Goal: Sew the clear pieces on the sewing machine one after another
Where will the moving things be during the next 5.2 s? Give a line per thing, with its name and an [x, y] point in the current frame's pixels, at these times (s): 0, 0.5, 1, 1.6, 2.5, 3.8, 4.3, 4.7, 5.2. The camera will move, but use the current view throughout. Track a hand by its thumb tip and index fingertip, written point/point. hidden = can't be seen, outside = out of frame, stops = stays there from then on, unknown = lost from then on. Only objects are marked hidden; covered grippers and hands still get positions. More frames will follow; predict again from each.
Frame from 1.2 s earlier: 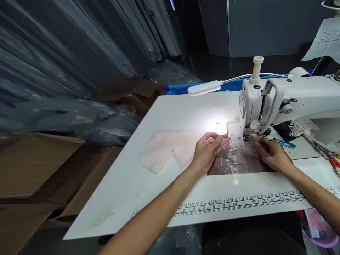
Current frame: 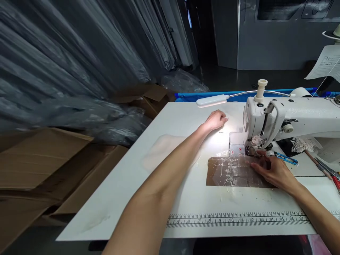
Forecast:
left hand: [226, 119]/[228, 120] [220, 121]/[221, 119] [233, 174]/[236, 159] [237, 174]/[235, 159] [234, 166]/[228, 152] [233, 168]/[229, 155] stops
right hand: [251, 163]/[259, 165] [255, 164]/[256, 159] [259, 164]/[260, 162] [250, 163]/[244, 159] [251, 167]/[242, 160] [256, 167]/[245, 164] [258, 165]/[247, 162] [258, 172]/[245, 169] [257, 177]/[245, 177]

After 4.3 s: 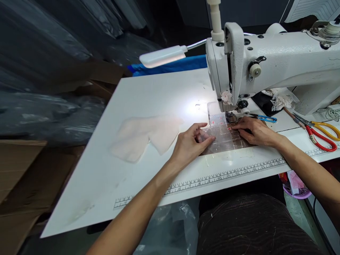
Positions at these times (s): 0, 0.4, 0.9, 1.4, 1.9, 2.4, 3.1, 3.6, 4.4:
sheer clear fabric piece: [219, 137] [219, 137] [219, 138] [224, 136] [223, 134] [223, 135] [224, 134] [225, 135] [223, 130]
left hand: [214, 137]/[208, 126] [213, 137]/[208, 125] [212, 138]/[208, 126] [225, 133]/[227, 130] [223, 126]/[225, 120] [222, 129]/[226, 120] [223, 130]/[228, 121] [224, 131]/[228, 121] [225, 138]/[227, 131]
right hand: [239, 130]/[228, 129] [239, 135]/[226, 135] [238, 140]/[227, 143] [236, 140]/[229, 143] [235, 135]/[226, 133] stops

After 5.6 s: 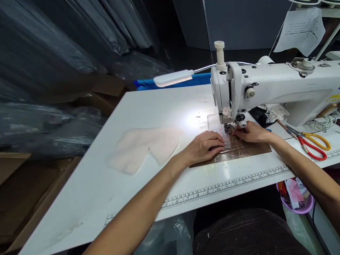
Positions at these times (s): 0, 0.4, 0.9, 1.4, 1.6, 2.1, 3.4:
sheer clear fabric piece: [220, 132] [221, 133] [221, 135] [221, 135] [220, 134] [219, 132] [217, 124]
left hand: [225, 147]/[225, 148] [224, 142]/[223, 144] [226, 145]/[226, 147] [228, 148]/[227, 149] [227, 149]/[227, 150] [225, 149]/[226, 146] [223, 144]/[225, 134]
right hand: [236, 133]/[233, 137] [238, 132]/[233, 134] [233, 139]/[227, 136] [234, 142]/[226, 140] [235, 142]/[226, 140] [233, 140]/[226, 136] unknown

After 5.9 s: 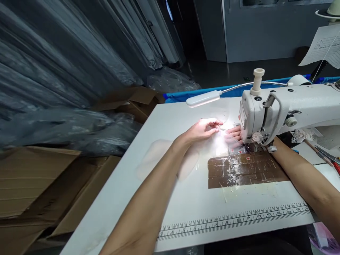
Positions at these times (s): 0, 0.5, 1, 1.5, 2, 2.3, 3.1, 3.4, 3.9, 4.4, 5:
sheer clear fabric piece: [229, 132] [228, 130] [225, 126] stops
sheer clear fabric piece: hidden hidden hidden hidden hidden [172, 156] [183, 167] [231, 185] [251, 170] [254, 168] [240, 168]
left hand: [217, 129]/[223, 126] [220, 126]/[218, 128] [210, 124]/[214, 116] [214, 126]/[211, 126] [201, 129]/[198, 122] [159, 146]/[160, 147] [183, 161]/[193, 157] [268, 231]/[272, 206] [238, 173]/[243, 162] [243, 183]/[245, 172] [235, 171]/[230, 154]

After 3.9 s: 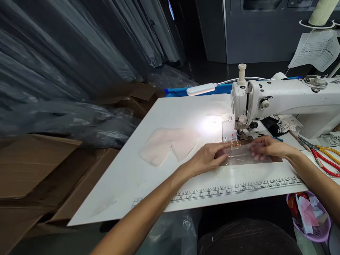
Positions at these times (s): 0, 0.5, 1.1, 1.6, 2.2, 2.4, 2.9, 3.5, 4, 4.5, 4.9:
sheer clear fabric piece: [239, 153] [242, 151] [230, 152] [229, 152] [230, 151] [230, 151] [230, 151] [230, 151] [235, 151] stops
left hand: [227, 155]/[233, 147] [232, 163]/[234, 155] [225, 153]/[222, 140] [224, 148]/[218, 138] [226, 147]/[218, 137] [226, 147]/[218, 137] [223, 148]/[217, 139] [220, 143]/[217, 138] [236, 148]/[237, 146] [233, 140]/[235, 137] [233, 141]/[235, 139]
right hand: [246, 151]/[247, 151] [255, 144]/[257, 142] [242, 146]/[236, 143] [242, 148]/[235, 143] [245, 149]/[236, 149] [245, 149]/[236, 149] [251, 149]/[239, 148] [248, 155]/[238, 157] [246, 155]/[238, 157] [245, 150]/[236, 146] [244, 150]/[236, 147]

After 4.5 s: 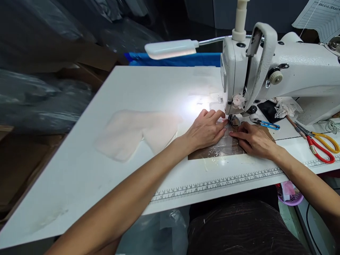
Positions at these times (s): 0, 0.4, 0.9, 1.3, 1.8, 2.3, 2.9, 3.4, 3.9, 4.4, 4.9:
sheer clear fabric piece: [224, 138] [224, 138] [225, 139] [225, 139] [225, 139] [226, 140] [226, 139] [224, 132] [224, 124] stops
left hand: [224, 128]/[226, 124] [225, 129]/[227, 125] [225, 131]/[230, 124] [225, 131]/[231, 125] [226, 131]/[230, 124] [228, 131]/[228, 125] [227, 138]/[229, 134] [228, 135]/[227, 128] [227, 129]/[227, 123] [227, 140]/[229, 140] [228, 138]/[227, 140]
right hand: [238, 138]/[228, 134] [238, 139]/[228, 136] [238, 139]/[228, 137] [238, 140]/[228, 136] [238, 139]/[228, 137] [241, 138]/[229, 137] [239, 138]/[229, 135] [237, 138]/[228, 132] [243, 131]/[233, 124] [244, 130]/[237, 133] [241, 130]/[233, 127]

